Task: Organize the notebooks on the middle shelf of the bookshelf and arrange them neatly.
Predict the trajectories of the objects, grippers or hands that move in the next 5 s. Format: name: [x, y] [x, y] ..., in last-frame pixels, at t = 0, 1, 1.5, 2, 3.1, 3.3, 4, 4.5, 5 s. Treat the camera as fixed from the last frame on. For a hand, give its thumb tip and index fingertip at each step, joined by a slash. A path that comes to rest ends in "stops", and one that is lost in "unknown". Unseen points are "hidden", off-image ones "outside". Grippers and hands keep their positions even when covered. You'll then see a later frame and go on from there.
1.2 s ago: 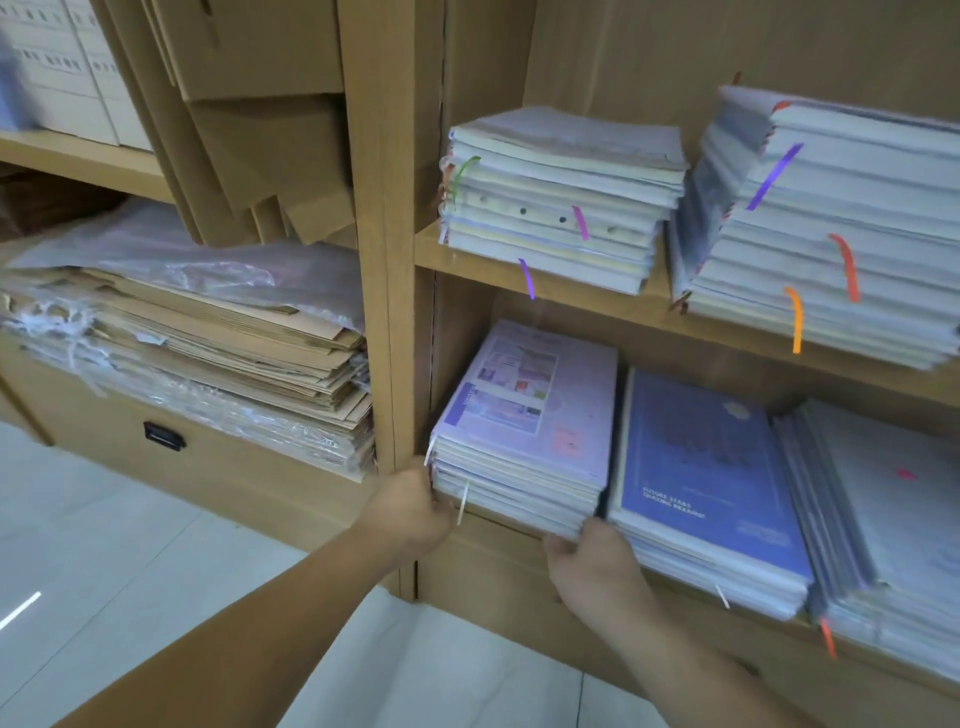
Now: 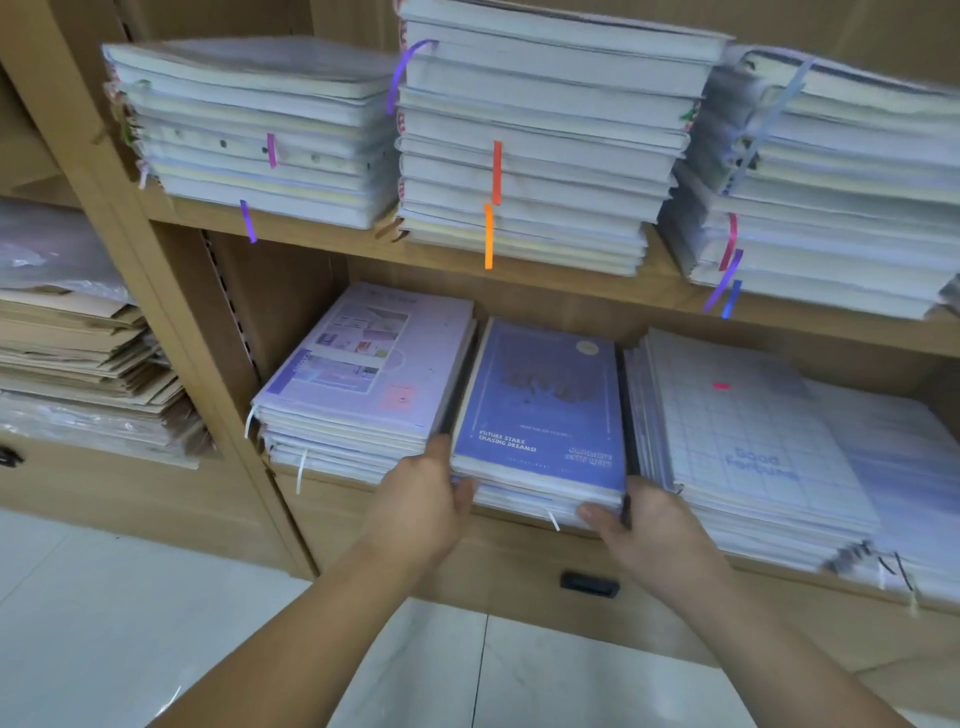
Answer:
seascape-cover notebook stack: [897, 480] [897, 480] [897, 480] [897, 480] [897, 480] [897, 480] [874, 482] stops
left hand: [473, 468]/[449, 459] [463, 463]/[437, 497] [479, 474]/[439, 500] [650, 554]/[626, 562] [714, 490]/[673, 496] [705, 495]/[668, 497] [898, 606]/[859, 582] [895, 571]/[878, 567] [896, 574]/[874, 576]
right hand: [583, 501]/[615, 516] [599, 489]/[641, 526] [593, 502]/[649, 537] [731, 547]/[777, 598] [819, 517]/[867, 546] [816, 523]/[874, 555] outside outside outside

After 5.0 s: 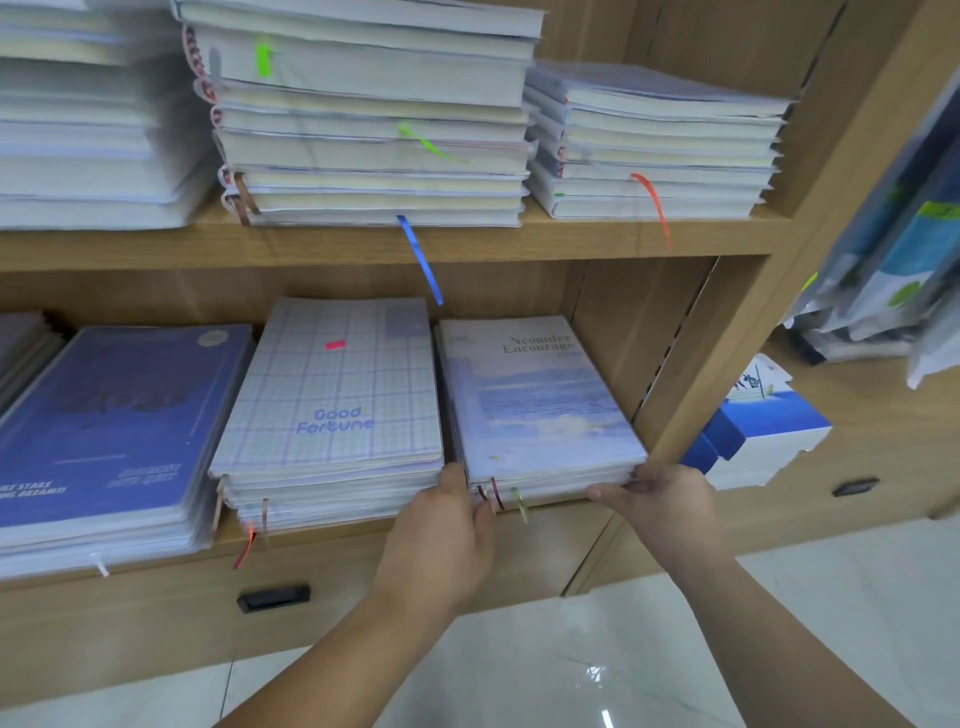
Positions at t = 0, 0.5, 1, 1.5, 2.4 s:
left hand: [485, 490]/[466, 499] [480, 470]/[470, 483] [480, 473]/[469, 489] [482, 501]/[468, 507] [469, 504]/[463, 500]
right hand: [588, 487]/[624, 500] [615, 458]/[642, 495] [621, 451]/[621, 478] [600, 492]/[611, 497] [600, 481]/[619, 498]

